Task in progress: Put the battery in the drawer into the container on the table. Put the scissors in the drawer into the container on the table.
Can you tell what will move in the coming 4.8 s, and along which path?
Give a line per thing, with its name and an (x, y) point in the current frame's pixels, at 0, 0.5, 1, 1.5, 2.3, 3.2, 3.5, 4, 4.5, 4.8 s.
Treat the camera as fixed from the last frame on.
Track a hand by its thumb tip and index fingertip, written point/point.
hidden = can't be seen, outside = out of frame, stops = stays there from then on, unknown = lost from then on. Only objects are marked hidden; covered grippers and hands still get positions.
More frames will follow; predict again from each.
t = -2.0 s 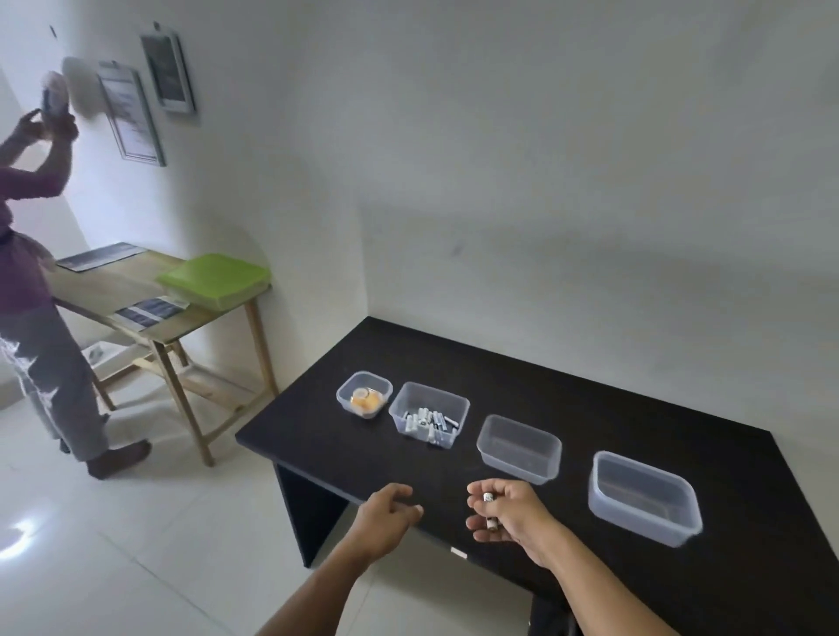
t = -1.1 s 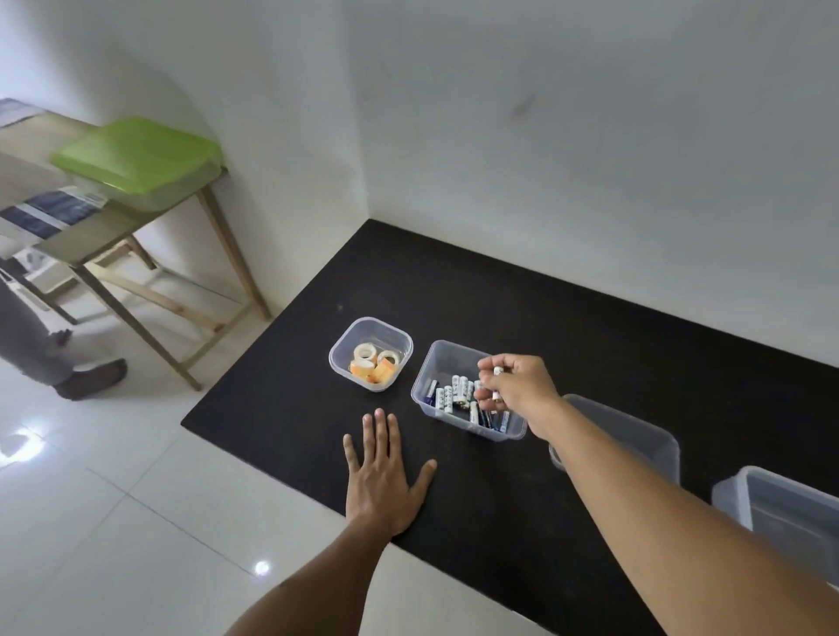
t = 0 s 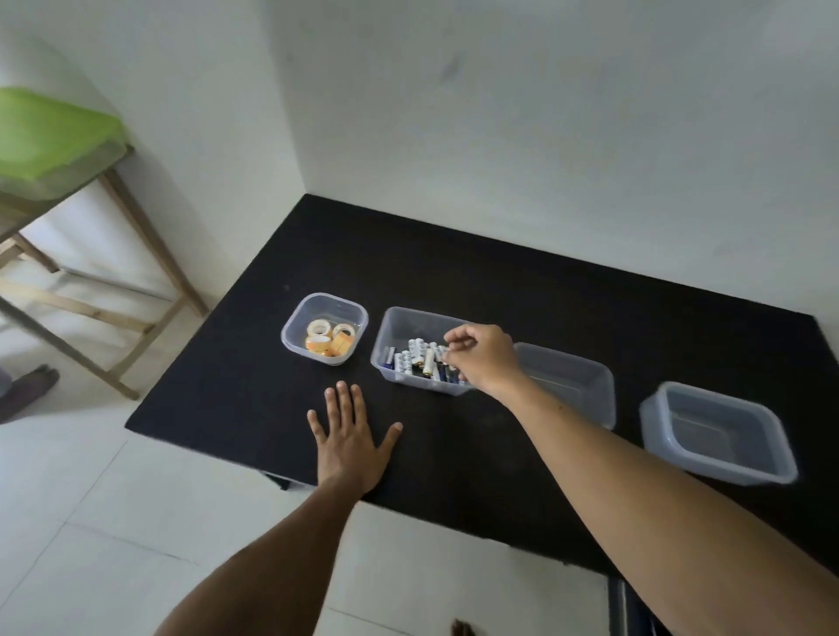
left hand: (395, 419)/(351, 384) (446, 524)/(419, 488) outside outside outside outside outside outside outside outside
right hand: (447, 357)/(445, 344) (688, 515)/(676, 496) outside outside outside outside outside outside outside outside

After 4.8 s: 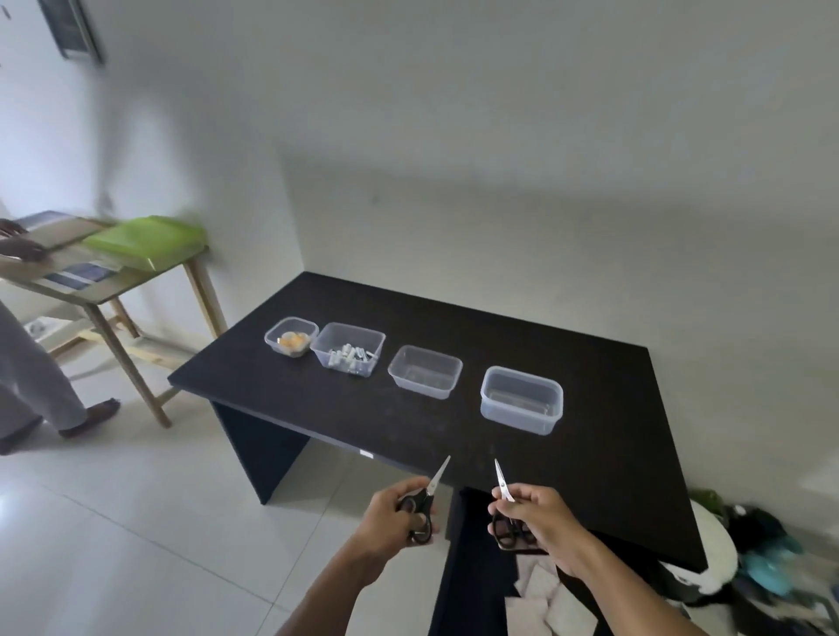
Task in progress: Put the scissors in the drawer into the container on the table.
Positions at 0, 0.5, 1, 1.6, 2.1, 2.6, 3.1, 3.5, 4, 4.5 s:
black-handled scissors: (422, 505) (352, 438) (372, 364) (388, 340) (385, 339) (393, 347) (401, 352) (406, 349) (418, 364) (414, 374)
black-handled scissors: (506, 513) (445, 444) (438, 377) (429, 376) (418, 373) (426, 376) stops
left hand: (416, 531)/(438, 493) (349, 460)/(374, 431) (371, 389)/(384, 364) (386, 363)/(398, 342) (385, 360)/(397, 339) (394, 366)/(406, 346) (399, 369)/(412, 349) (401, 365)/(416, 346) (403, 361)/(423, 361) (424, 357)/(431, 349)
right hand: (499, 507)/(494, 500) (430, 438)/(430, 432) (430, 366)/(429, 362) (422, 362)/(416, 359) (422, 349)/(422, 343) (427, 398)/(444, 396) (420, 400)/(452, 393) stops

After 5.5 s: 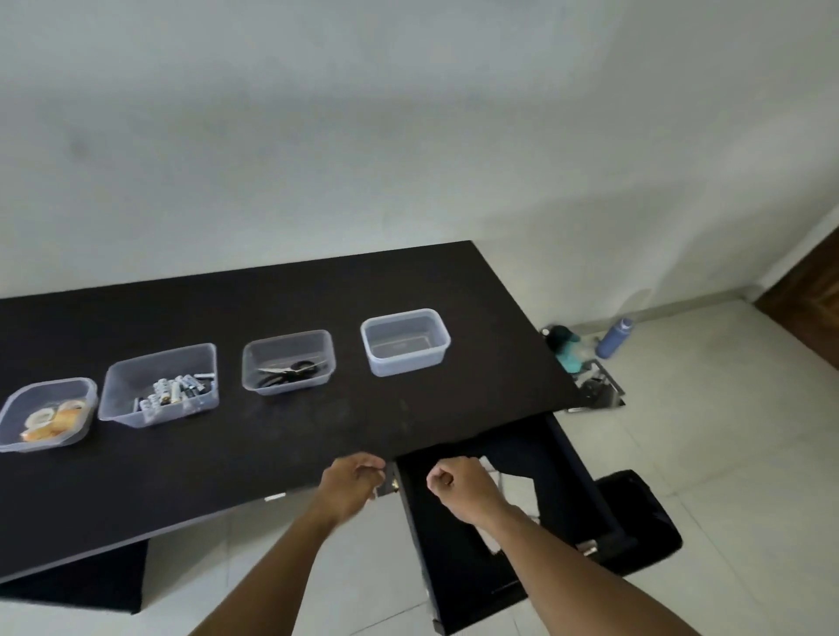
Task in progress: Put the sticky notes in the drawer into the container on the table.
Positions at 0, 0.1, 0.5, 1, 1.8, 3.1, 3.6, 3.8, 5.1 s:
green sticky note pad: (490, 539) (490, 539) (490, 539) (490, 539) (499, 526) (506, 455) (505, 467) (501, 462) (479, 451)
yellow sticky note pad: (519, 494) (519, 494) (519, 494) (519, 494) (523, 493) (549, 503) (548, 487) (548, 460) (508, 451)
left hand: (375, 480)/(384, 474) (403, 497)/(409, 491) (498, 536)/(493, 526) (498, 530)/(486, 517) (499, 522)/(482, 514) (505, 487)/(513, 466) (504, 483)/(494, 449) (496, 479)/(490, 444) (493, 462)/(486, 430)
right hand: (435, 481)/(429, 492) (472, 490)/(465, 501) (564, 527)/(559, 538) (576, 523)/(567, 533) (527, 494)/(518, 468) (552, 503)/(556, 502) (553, 486)/(553, 485) (552, 454)/(544, 449) (527, 476)/(518, 469)

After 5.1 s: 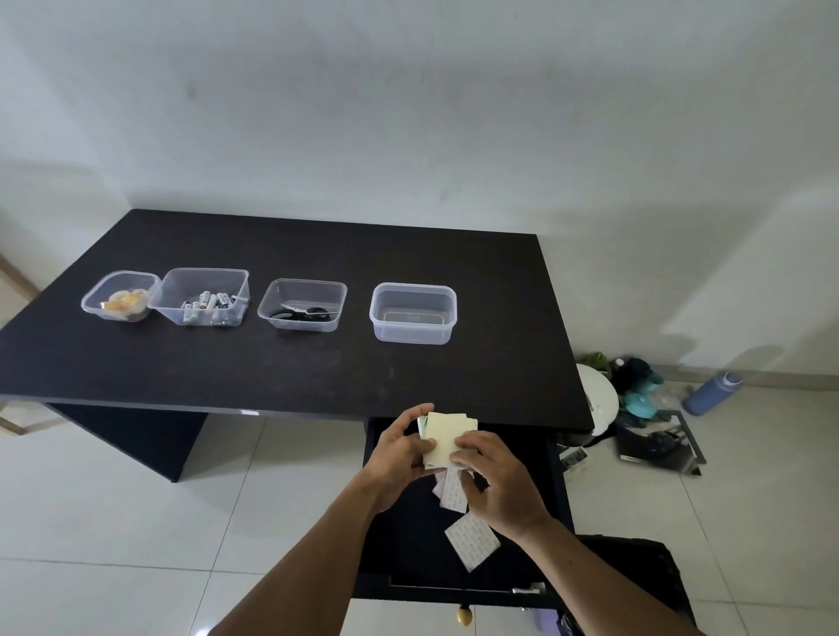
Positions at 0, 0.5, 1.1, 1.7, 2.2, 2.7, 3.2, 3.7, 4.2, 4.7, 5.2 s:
green sticky note pad: (425, 430) (408, 446) (397, 467) (397, 470) (394, 461) (397, 442) hidden hidden hidden hidden hidden
yellow sticky note pad: (450, 439) (433, 455) (421, 474) (418, 477) (419, 468) (424, 449) hidden hidden hidden hidden hidden
green sticky note pad: (472, 540) (472, 540) (472, 540) (465, 537) (464, 511) (486, 428) (440, 451) (427, 468) stops
purple sticky note pad: (455, 493) (455, 493) (455, 493) (455, 493) (455, 493) (455, 493) (455, 493) (455, 493) (455, 511) (457, 512) (477, 437)
left hand: (432, 445)/(438, 412) (413, 464)/(423, 429) (404, 483)/(410, 448) (403, 485)/(408, 451) (400, 474)/(408, 440) (403, 456)/(414, 421) (432, 441)/(434, 420) (417, 472)/(420, 437) (412, 465)/(418, 440) (406, 464)/(416, 440) (403, 459)/(414, 436)
right hand: (463, 472)/(454, 460) (485, 492)/(488, 473) (448, 499)/(462, 459) (453, 547)/(478, 502) (476, 522)/(475, 509) (514, 439)/(504, 425) (472, 467)/(458, 462) (502, 490)/(488, 475) (450, 516)/(466, 474) (466, 504)/(459, 493) (504, 447)/(495, 436)

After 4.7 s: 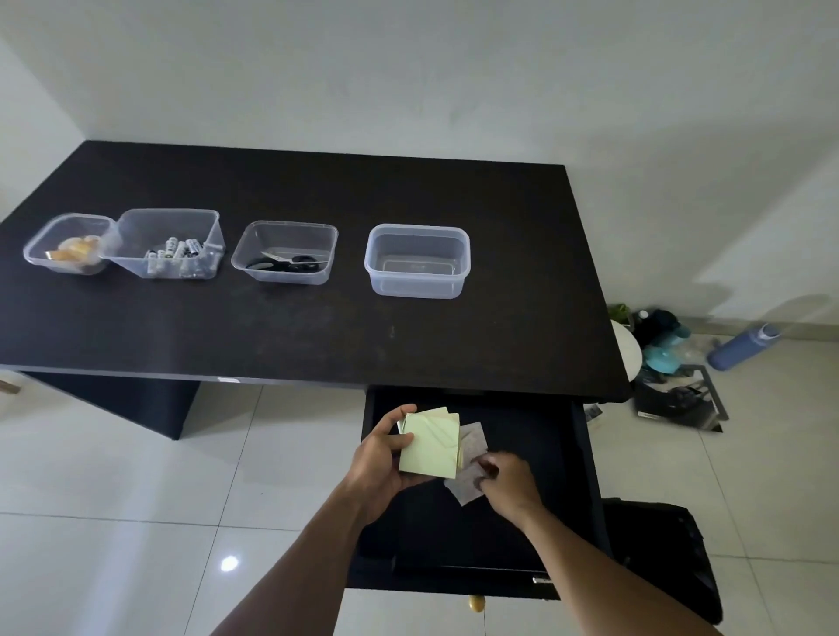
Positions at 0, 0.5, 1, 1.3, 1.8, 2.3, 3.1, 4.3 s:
green sticky note pad: (430, 445) (431, 446) (446, 477) (449, 480) (424, 474) (418, 477) (420, 505) (439, 490)
purple sticky note pad: (468, 483) (493, 409) (443, 436) (447, 440) (423, 445) (418, 455) (421, 471) (420, 452)
pink sticky note pad: (469, 447) (469, 447) (469, 447) (469, 447) (469, 447) (464, 455) (478, 447) (460, 463)
left hand: (410, 442)/(421, 413) (406, 439)/(419, 411) (435, 439)/(439, 417) (439, 451)/(444, 418) (416, 451)/(417, 420) (411, 456)/(414, 425) (412, 480)/(415, 447) (427, 458)/(436, 434)
right hand: (479, 479)/(471, 466) (529, 426)/(519, 415) (478, 466)/(461, 448) (487, 461)/(465, 438) (487, 461)/(488, 435) (457, 468)/(474, 434) (481, 434)/(491, 432) (478, 462)/(464, 434)

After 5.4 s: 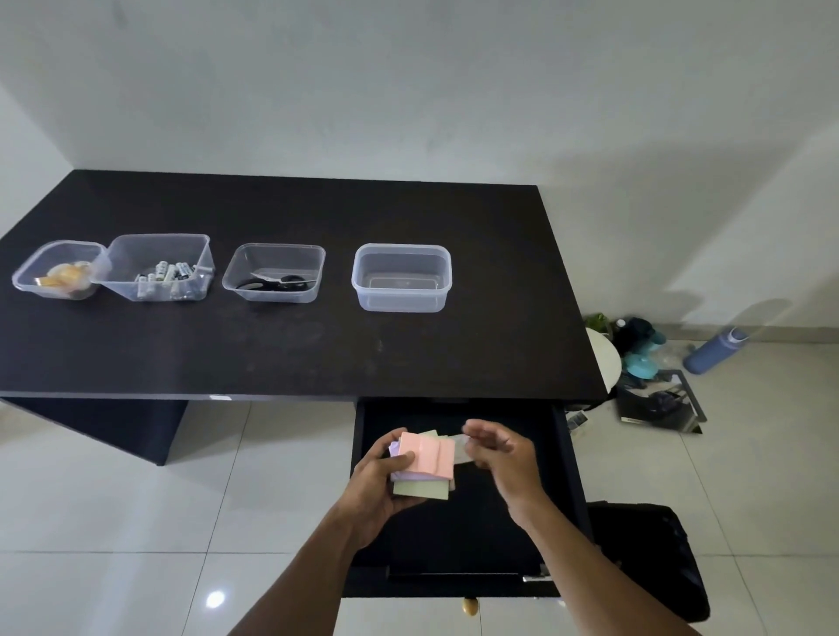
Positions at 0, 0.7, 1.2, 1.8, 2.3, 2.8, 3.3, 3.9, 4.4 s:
green sticky note pad: (421, 488) (413, 498) (413, 502) (427, 488) (433, 483) (436, 489) (429, 467) (427, 468) (418, 472)
purple sticky note pad: (397, 463) (390, 477) (392, 481) (402, 465) hidden hidden hidden hidden hidden
pink sticky note pad: (426, 456) (416, 468) (417, 471) (431, 451) hidden hidden hidden hidden hidden
purple sticky note pad: (461, 449) (452, 450) (459, 463) (461, 422) (442, 443) (440, 451) (436, 439) (432, 438) (434, 448)
left hand: (414, 462)/(414, 437) (407, 473)/(406, 452) (408, 477)/(406, 454) (410, 452)/(418, 431) (437, 443)/(441, 421) (431, 459)/(434, 426) (424, 441)/(409, 387) (418, 436)/(423, 384) (422, 446)/(429, 395)
right hand: (466, 449)/(466, 428) (451, 468)/(460, 431) (464, 471)/(460, 456) (470, 434)/(467, 419) (447, 464)/(446, 449) (438, 442)/(442, 428) (428, 433)/(464, 388) (418, 504)/(454, 391) (425, 487)/(443, 401)

